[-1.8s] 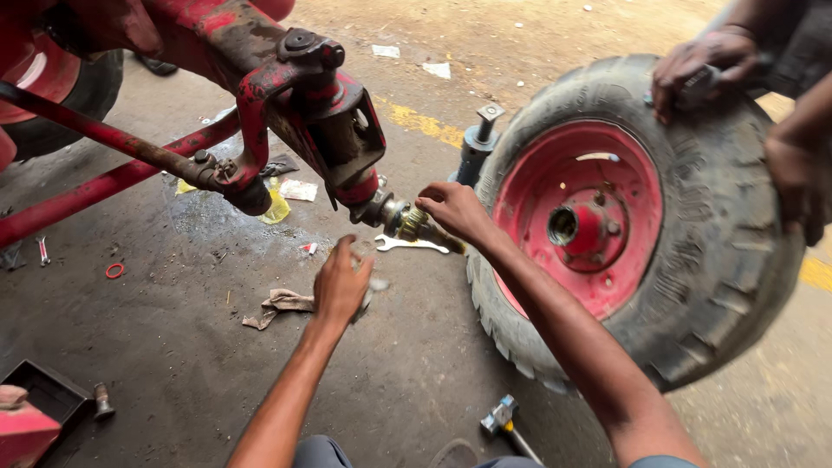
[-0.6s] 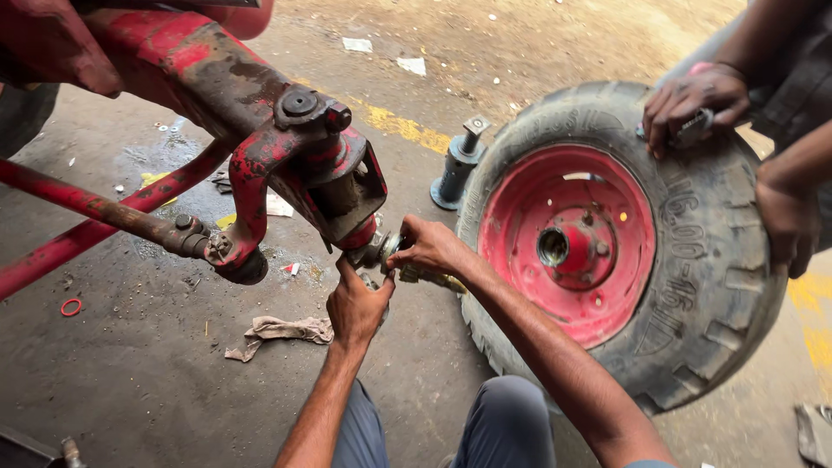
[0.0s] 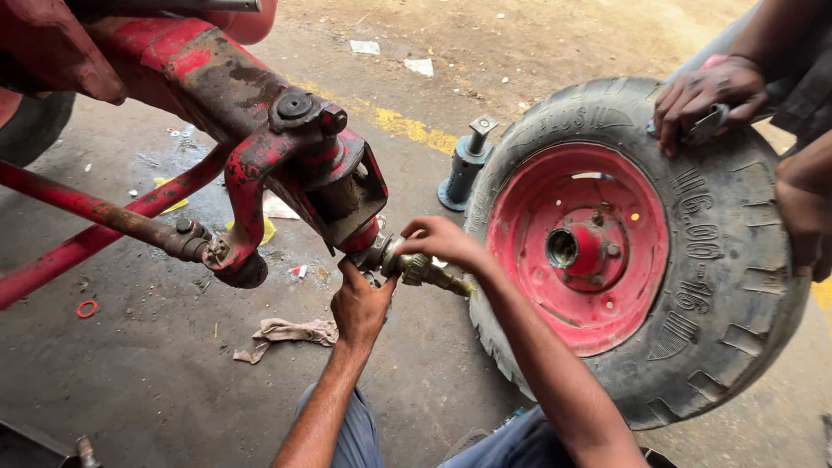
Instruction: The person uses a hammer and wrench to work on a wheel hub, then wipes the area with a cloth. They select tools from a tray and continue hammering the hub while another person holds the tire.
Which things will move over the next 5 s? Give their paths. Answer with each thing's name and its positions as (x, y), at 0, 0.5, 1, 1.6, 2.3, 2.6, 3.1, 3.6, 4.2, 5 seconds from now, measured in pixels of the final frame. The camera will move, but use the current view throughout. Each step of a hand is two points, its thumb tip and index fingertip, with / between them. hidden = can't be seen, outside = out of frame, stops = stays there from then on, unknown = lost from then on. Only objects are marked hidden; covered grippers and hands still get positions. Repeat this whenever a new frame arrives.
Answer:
grey cloth rag: (377, 282) (378, 277) (380, 277) (377, 274) (373, 319) (357, 347) (366, 339) (350, 344) (449, 375) outside
left hand: (399, 272)/(354, 260) (400, 272)/(357, 257) (399, 270)/(359, 254) (401, 265)/(363, 255) (383, 283)/(354, 260) (374, 287)/(355, 263) (371, 291)/(346, 252) (363, 289)/(356, 254) (474, 342)/(485, 327) outside
right hand: (401, 251)/(408, 239) (409, 241)/(401, 248) (408, 240)/(394, 247) (412, 238)/(388, 245) (442, 224)/(435, 222) (419, 235)/(416, 221) (405, 271)/(405, 220) (409, 335)/(397, 308) (635, 344)/(597, 323) outside

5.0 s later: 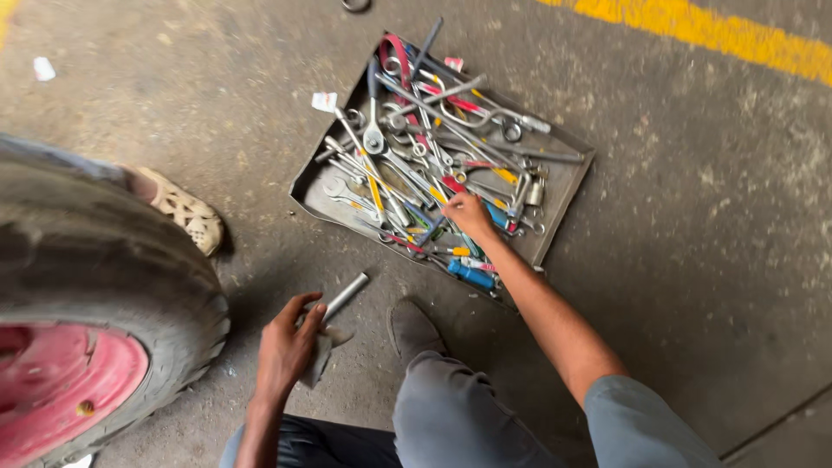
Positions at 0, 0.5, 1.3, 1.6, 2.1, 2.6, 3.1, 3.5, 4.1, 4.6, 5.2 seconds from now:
small sledge hammer with metal handle: (330, 311) (330, 311) (330, 311) (330, 311) (330, 311) (330, 311) (330, 311) (330, 311) (330, 311) (281, 349) (191, 424)
steel chisel with yellow band: hidden hidden hidden hidden hidden hidden (355, 264) (260, 405) outside outside outside
grey cloth rag: (321, 355) (333, 325) (325, 326) (329, 335) (326, 333) (329, 334) (342, 409) (338, 402) (338, 402) (338, 402) hidden
left hand: (321, 307)/(317, 296) (336, 278)/(338, 272) (324, 282)/(324, 276) (326, 287)/(326, 282) (324, 280)/(322, 274) (323, 283)/(321, 278) (347, 373)/(341, 349) (261, 431)/(235, 405) outside outside outside
right hand: (442, 211)/(446, 210) (421, 232)/(423, 228) (435, 194)/(438, 192) (414, 187)/(415, 191) (411, 202)/(411, 202) (412, 210)/(420, 204) (369, 279)/(379, 288) (267, 372)/(281, 379) (306, 363)/(289, 349) (248, 436)/(256, 423) outside

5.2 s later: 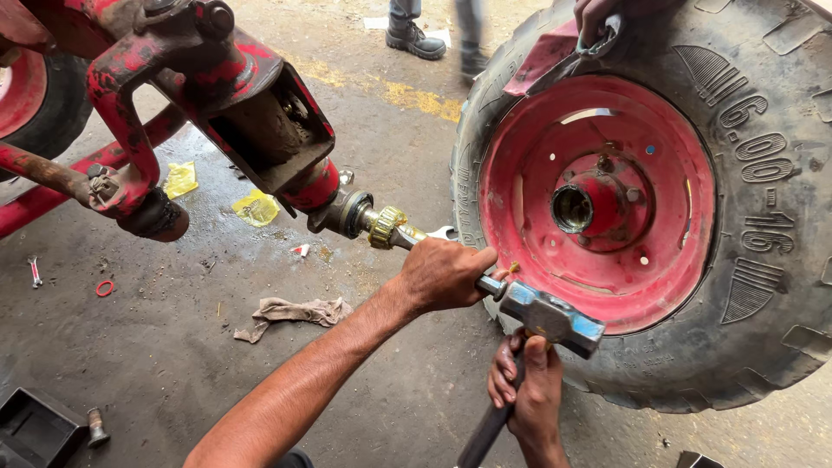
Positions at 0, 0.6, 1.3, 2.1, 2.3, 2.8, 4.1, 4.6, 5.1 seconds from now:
small sledge hammer with metal handle: (526, 354) (591, 378) (529, 338) (601, 384) (578, 368) (509, 447) stops
steel chisel with yellow band: (449, 261) (445, 260) (445, 260) (532, 362) (546, 375) (541, 402) (542, 397) (481, 387) (460, 323)
left hand: (506, 273)/(472, 269) (504, 271)/(469, 267) (500, 270)/(471, 264) (565, 419)/(560, 398) (563, 441)/(552, 420) (540, 463)/(526, 445) (509, 407)/(522, 384) (514, 443)/(500, 414) (455, 264)/(481, 290)
right hand: (547, 341)/(516, 347) (618, 379)/(578, 362) (548, 323)/(521, 338) (591, 369)/(581, 372) (547, 401)/(552, 385) (596, 382)/(590, 362) (568, 374)/(559, 335) (547, 399)/(550, 387) outside

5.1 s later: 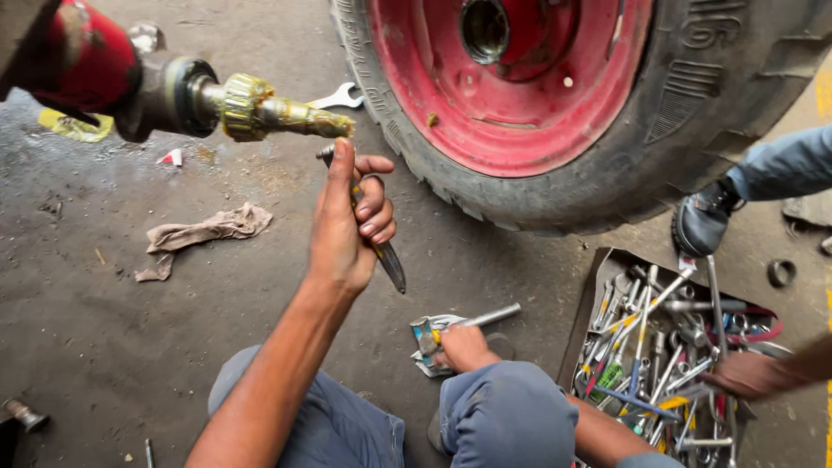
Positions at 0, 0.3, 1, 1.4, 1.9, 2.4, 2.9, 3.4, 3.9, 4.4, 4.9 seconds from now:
steel chisel with yellow band: (367, 221) (383, 215) (403, 202) (401, 176) (413, 223) (385, 253) (404, 263) (416, 260) (411, 266) (404, 277) (402, 276)
grey cloth rag: (435, 346) (442, 344) (512, 248) (437, 223) (509, 242) (397, 277) (398, 316) (420, 282) (416, 279) (413, 288) (410, 290)
left hand: (336, 146)/(384, 170) (365, 148)/(398, 169) (377, 149)/(408, 159) (387, 153)/(419, 159) (394, 163)/(422, 175) (407, 263)/(399, 259) (413, 277)/(397, 268) (424, 278)/(409, 265) (416, 284)/(398, 274) (405, 290)/(394, 281) (402, 294)/(391, 283)
right hand: (440, 361)/(450, 345) (448, 347)/(451, 340) (542, 228)/(542, 215) (443, 275)/(434, 250) (541, 157)/(527, 154) (418, 123)/(412, 105) (309, 86)/(300, 42) (319, 178)/(285, 153) (327, 192)/(323, 189) (386, 117)/(343, 81) (340, 91)/(274, 77)

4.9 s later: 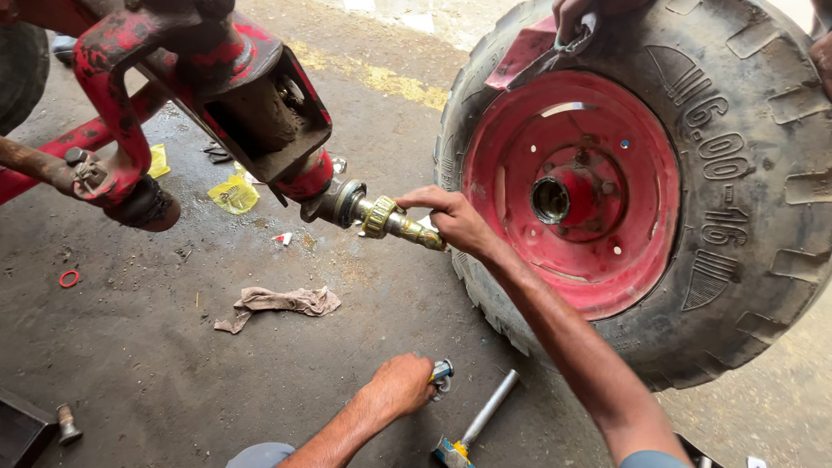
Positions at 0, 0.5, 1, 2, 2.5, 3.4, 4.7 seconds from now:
steel chisel with yellow band: (433, 376) (438, 381) (454, 369) (452, 380) (491, 365) (471, 303) (414, 348)
grey cloth rag: (442, 383) (445, 391) (466, 381) (464, 389) (492, 387) (512, 307) (433, 362)
left hand: (430, 392)/(422, 379) (432, 396)/(424, 384) (453, 386)/(446, 372) (447, 393)/(440, 381) (491, 380)/(485, 364) (506, 296)/(503, 290) (439, 350)/(434, 338)
right hand: (436, 217)/(399, 199) (410, 281)/(383, 256) (531, 245)/(530, 219) (505, 198)/(547, 189) (557, 270)/(561, 231) (572, 301)/(555, 315) (482, 253)/(457, 233)

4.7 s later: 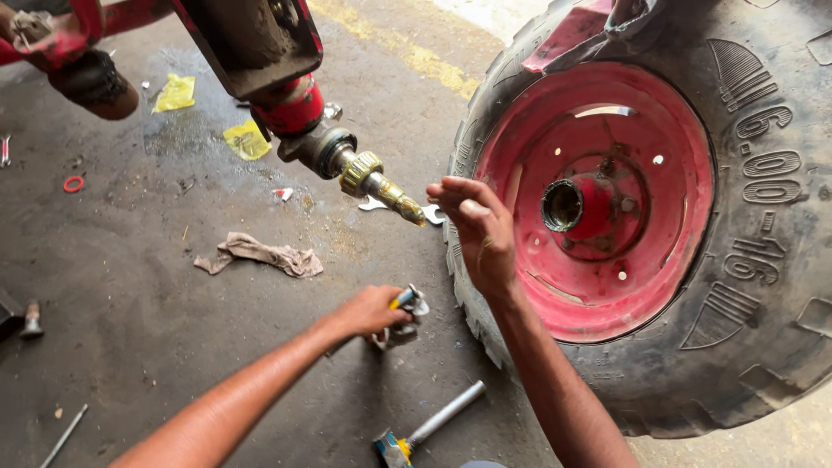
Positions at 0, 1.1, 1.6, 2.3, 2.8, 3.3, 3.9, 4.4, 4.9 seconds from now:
small sledge hammer with metal handle: (422, 432) (422, 432) (422, 432) (422, 432) (422, 432) (422, 432) (427, 440) (523, 378) (529, 349)
steel chisel with yellow band: (387, 309) (375, 293) (378, 296) (384, 313) (371, 301) (349, 269) (424, 315) (480, 205) (450, 207)
grey cloth rag: (400, 322) (391, 311) (390, 315) (421, 297) (417, 324) (357, 286) (357, 306) stops
left hand: (412, 317)/(411, 306) (398, 299)/(399, 296) (401, 301)/(400, 298) (416, 305)/(421, 297) (401, 305)/(382, 298) (360, 268)/(350, 265) (449, 340)/(447, 324) (518, 225)/(507, 215) (480, 228)/(481, 217)
right hand: (469, 210)/(448, 186) (478, 223)/(454, 201) (497, 243)/(463, 234) (456, 270)/(428, 266) (435, 282)/(423, 280) (372, 334)/(358, 317) (440, 442)/(434, 427) (493, 370)/(499, 376) (507, 339)/(508, 350)

